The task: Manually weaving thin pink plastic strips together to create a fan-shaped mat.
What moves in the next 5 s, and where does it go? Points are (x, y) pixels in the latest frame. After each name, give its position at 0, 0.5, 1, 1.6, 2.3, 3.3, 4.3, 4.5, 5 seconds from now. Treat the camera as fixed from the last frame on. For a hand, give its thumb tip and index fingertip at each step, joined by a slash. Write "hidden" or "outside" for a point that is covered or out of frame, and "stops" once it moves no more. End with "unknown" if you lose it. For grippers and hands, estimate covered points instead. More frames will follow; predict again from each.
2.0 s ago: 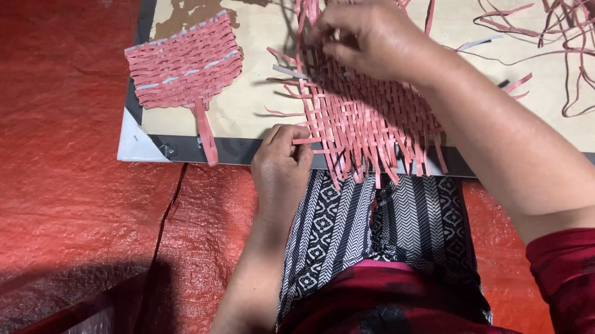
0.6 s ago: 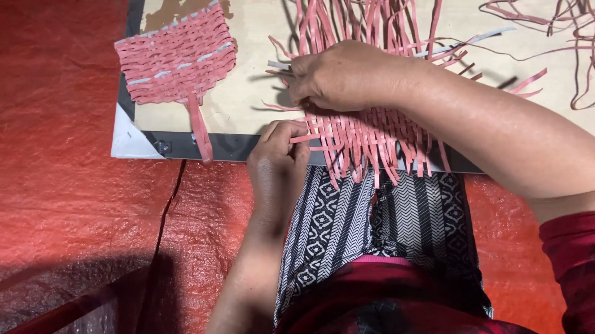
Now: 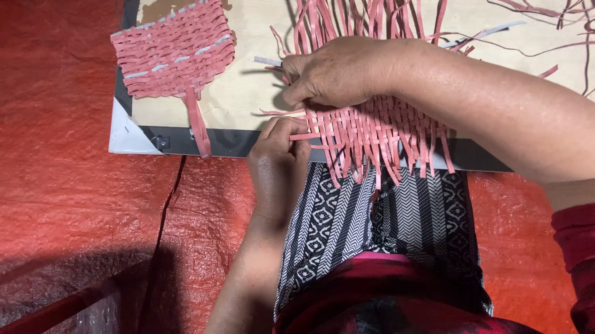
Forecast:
unfinished pink woven mat with loose strip ends: (370, 98) (373, 98) (375, 95) (374, 93) (377, 90) (385, 91) (390, 87) (395, 88) (403, 87)
left hand: (297, 141)/(304, 137) (305, 138)/(307, 134) (307, 133)/(306, 141) (312, 131)/(307, 131) (323, 141)/(323, 132) (332, 148)/(337, 156) (341, 185)/(347, 187) (351, 190)/(351, 191) (345, 179)/(331, 167)
right hand: (308, 104)/(297, 112) (313, 103)/(311, 101) (315, 101)/(314, 106) (312, 131)/(308, 119) (319, 124)/(323, 120) (316, 114)/(318, 115) (328, 103)/(316, 97) (346, 130)/(331, 128) (363, 166)/(358, 160)

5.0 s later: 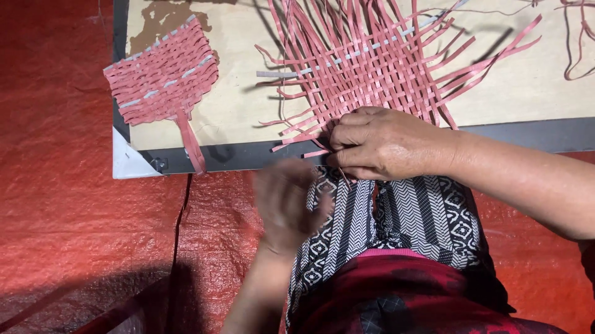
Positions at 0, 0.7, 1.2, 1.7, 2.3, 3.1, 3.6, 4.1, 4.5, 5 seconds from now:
unfinished pink woven mat with loose strip ends: (368, 91) (374, 85) (375, 82) (367, 82) (368, 81) (368, 91) (370, 84) stops
left hand: (325, 183)/(310, 174) (288, 120)/(291, 105) (291, 104)/(286, 91) (286, 95)/(285, 72) (294, 100)/(284, 64) (295, 96)/(280, 66) (298, 96)/(289, 75) (302, 95)/(293, 83) (311, 81)/(299, 60) (302, 94)/(299, 90)
right hand: (341, 170)/(336, 164) (342, 158)/(339, 154) (340, 158)/(338, 156) (335, 163)/(330, 157) (343, 150)/(348, 144) (335, 181)/(327, 170) (336, 165)/(329, 160) (335, 167)/(326, 160) (339, 166)/(324, 155) (335, 166)/(322, 153)

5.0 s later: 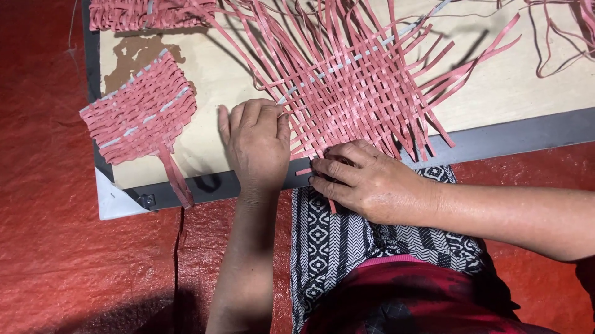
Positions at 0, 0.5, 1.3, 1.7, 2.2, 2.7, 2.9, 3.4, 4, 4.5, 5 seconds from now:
left hand: (284, 118)/(282, 114) (288, 122)/(281, 112) (299, 125)/(283, 106) (299, 123)/(284, 108) (301, 121)/(282, 100) (298, 120)/(287, 99) (299, 124)/(285, 110) (300, 131)/(286, 103) (304, 125)/(288, 102) (292, 132)/(284, 105) (297, 128)/(285, 122)
right hand: (326, 192)/(311, 179) (330, 199)/(314, 187) (292, 83)/(274, 78) (293, 81)/(275, 79) (281, 85)/(258, 77) (284, 75)/(288, 76) (284, 90)/(269, 71) (333, 156)/(311, 165) (330, 157)/(343, 153) (304, 95)/(280, 87) (317, 97)/(301, 109)

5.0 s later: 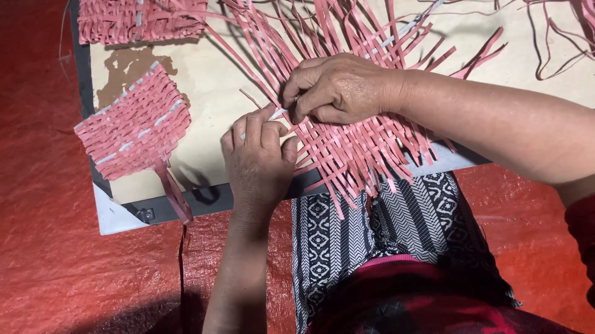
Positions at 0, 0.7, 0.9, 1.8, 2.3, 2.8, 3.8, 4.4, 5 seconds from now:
unfinished pink woven mat with loose strip ends: (355, 113) (361, 116) (357, 114) (357, 110) (362, 108) (363, 115) (370, 96) (363, 110) (362, 110)
left hand: (292, 139)/(281, 133) (319, 170)/(286, 123) (321, 168)/(285, 131) (315, 171)/(288, 140) (323, 156)/(279, 119) (329, 158)/(282, 126) (327, 151)/(293, 106) (324, 168)/(301, 131) (350, 185)/(305, 133)
right hand: (312, 107)/(296, 120) (324, 148)/(308, 121) (324, 150)/(307, 120) (321, 148)/(312, 110) (324, 145)/(312, 105) (332, 144)/(312, 109) (331, 125)/(320, 87) (339, 145)/(313, 118) (340, 142)/(313, 119)

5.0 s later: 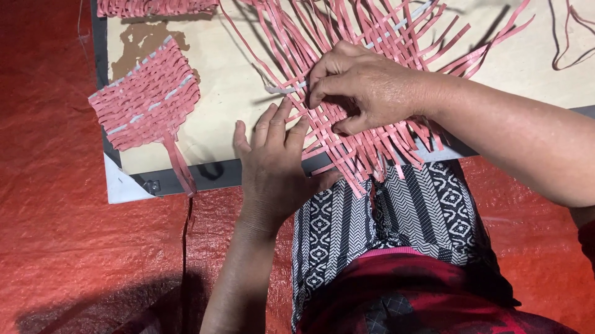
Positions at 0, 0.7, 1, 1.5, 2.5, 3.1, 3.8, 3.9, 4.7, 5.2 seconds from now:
left hand: (346, 174)/(305, 120) (330, 168)/(309, 122) (326, 164)/(307, 123) (328, 164)/(307, 121) (328, 141)/(298, 100) (334, 149)/(283, 98) (341, 142)/(294, 101) (342, 143)/(294, 99) (383, 123)/(329, 48) (378, 123)/(334, 64)
right hand: (341, 131)/(315, 106) (356, 159)/(345, 146) (351, 162)/(344, 152) (328, 116)/(323, 106) (314, 107)/(299, 90) (316, 106)/(293, 92) (315, 107)/(301, 77) (315, 108)/(302, 77) (378, 58)/(360, 31) (378, 56)/(363, 38)

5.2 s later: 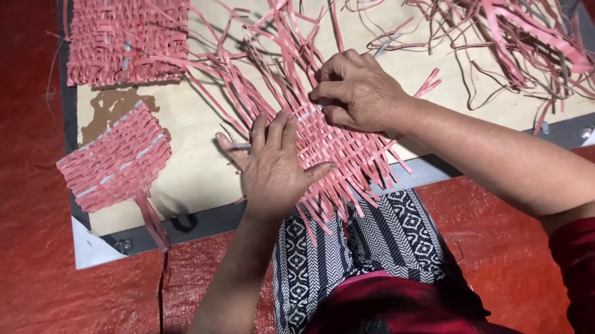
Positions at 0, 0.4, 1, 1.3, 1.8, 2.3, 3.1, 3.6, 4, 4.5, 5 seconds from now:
unfinished pink woven mat with loose strip ends: (322, 145) (312, 149) (312, 148) (309, 148) (311, 149) (312, 153) (312, 154) (310, 152) (309, 153) (316, 153) (306, 158)
left hand: (335, 167)/(291, 119) (312, 171)/(274, 115) (334, 179)/(302, 120) (336, 177)/(304, 119) (337, 172)/(306, 114) (337, 175)/(307, 117) (324, 199)/(312, 124) (325, 196)/(312, 126) (323, 189)/(313, 127) (326, 187)/(314, 123) (299, 264)/(283, 177)
right hand: (328, 110)/(313, 97) (372, 174)/(364, 135) (362, 157)/(352, 110) (362, 158)/(348, 108) (362, 160)/(344, 108) (365, 163)/(346, 111) (339, 190)/(325, 170) (333, 183)/(329, 173) (363, 200)/(344, 178) (369, 204)/(338, 192) (398, 225)/(363, 162)

